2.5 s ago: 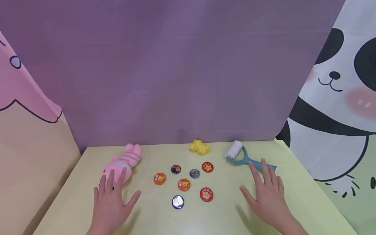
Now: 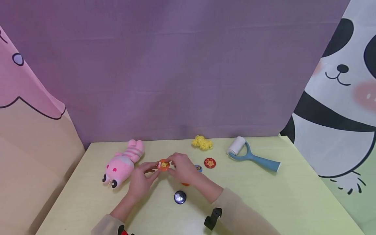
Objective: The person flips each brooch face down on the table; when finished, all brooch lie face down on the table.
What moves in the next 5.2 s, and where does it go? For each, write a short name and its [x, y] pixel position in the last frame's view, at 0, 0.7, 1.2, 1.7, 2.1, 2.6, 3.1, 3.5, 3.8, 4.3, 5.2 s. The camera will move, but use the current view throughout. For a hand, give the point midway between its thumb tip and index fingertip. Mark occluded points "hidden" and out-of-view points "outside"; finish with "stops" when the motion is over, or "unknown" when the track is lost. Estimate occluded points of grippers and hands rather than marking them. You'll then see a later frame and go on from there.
orange round brooch with white back: [163, 166] [165, 159] [163, 156] [164, 156] [164, 159] [164, 163] [164, 169] [164, 171] [164, 174] stops
left hand: [168, 165] [168, 158] [167, 155] [169, 155] [169, 159] [170, 162] [170, 168] [171, 170] [172, 172] stops
right hand: [174, 164] [174, 158] [175, 153] [175, 151] [174, 155] [174, 162] [174, 167] [173, 169] [173, 171] [174, 174] [177, 170]

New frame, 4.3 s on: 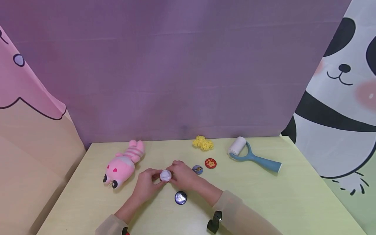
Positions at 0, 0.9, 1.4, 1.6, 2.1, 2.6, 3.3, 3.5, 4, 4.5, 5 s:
glossy navy round brooch: [180, 198] [180, 198] [180, 198] [180, 198] [181, 198] [172, 190] [175, 179] [176, 179] [178, 179] [178, 182] [179, 188]
left hand: [173, 174] [173, 174] [184, 190] [186, 195] [188, 196] [180, 188] [179, 177] [180, 177] [184, 177] [184, 181] [185, 187]
right hand: [175, 174] [178, 171] [191, 186] [193, 193] [192, 196] [184, 190] [188, 178] [189, 177] [189, 174] [189, 177] [188, 186]

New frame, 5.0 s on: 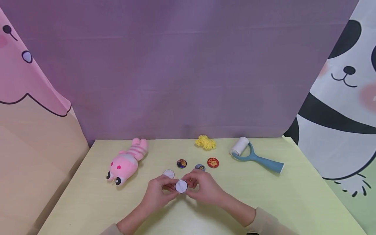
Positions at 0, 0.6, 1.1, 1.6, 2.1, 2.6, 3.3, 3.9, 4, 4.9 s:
small dark brooch with orange picture: [182, 163] [182, 163] [182, 163] [182, 163] [182, 163] [182, 164] [181, 165] [182, 159] [183, 157] [183, 153]
left hand: [188, 185] [186, 192] [186, 191] [187, 191] [188, 176] [188, 160] [189, 163] [188, 157] [188, 155] [186, 150]
right hand: [191, 184] [189, 192] [189, 192] [190, 191] [196, 167] [191, 161] [191, 164] [192, 160] [193, 159] [194, 153]

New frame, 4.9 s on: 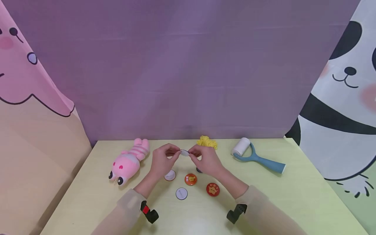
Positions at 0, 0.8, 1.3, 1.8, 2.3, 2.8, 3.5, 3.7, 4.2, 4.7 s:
small dark brooch with orange picture: [184, 153] [186, 153] [186, 155] [186, 159] [186, 162] [186, 164] [185, 166] stops
left hand: [188, 150] [192, 153] [192, 155] [192, 158] [192, 161] [192, 163] [191, 166] [191, 165] [192, 165] [195, 174]
right hand: [195, 154] [197, 151] [196, 154] [195, 158] [195, 161] [194, 164] [194, 165] [194, 166] [198, 163] [202, 171]

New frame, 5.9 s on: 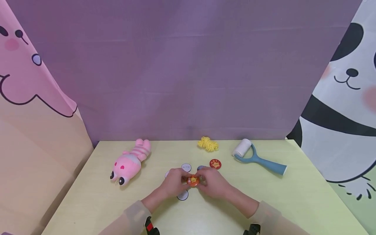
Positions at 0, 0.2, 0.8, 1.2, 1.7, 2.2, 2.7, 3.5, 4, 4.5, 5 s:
orange round brooch with white back: [193, 181] [194, 178] [195, 171] [195, 166] [195, 163] [195, 162] [195, 164] [195, 170] [195, 174] [194, 179] [195, 180]
left hand: [200, 178] [200, 176] [200, 168] [199, 165] [199, 160] [199, 159] [201, 164] [200, 169] [200, 173] [200, 177] [201, 180]
right hand: [202, 179] [203, 177] [205, 170] [205, 166] [206, 163] [205, 160] [205, 161] [205, 169] [204, 173] [203, 177] [203, 179]

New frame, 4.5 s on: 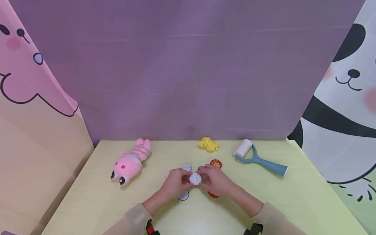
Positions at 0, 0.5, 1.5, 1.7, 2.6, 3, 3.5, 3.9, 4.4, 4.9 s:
red round brooch with yellow star: [213, 194] [213, 194] [213, 194] [213, 194] [214, 191] [215, 192] [216, 185] [218, 182] [218, 176] [218, 174]
left hand: [200, 178] [202, 180] [204, 180] [208, 179] [220, 189] [221, 189] [221, 182] [222, 179] [222, 172] [220, 169]
right hand: [204, 177] [203, 179] [210, 174] [216, 173] [223, 189] [223, 189] [225, 185] [227, 181] [229, 178] [230, 174]

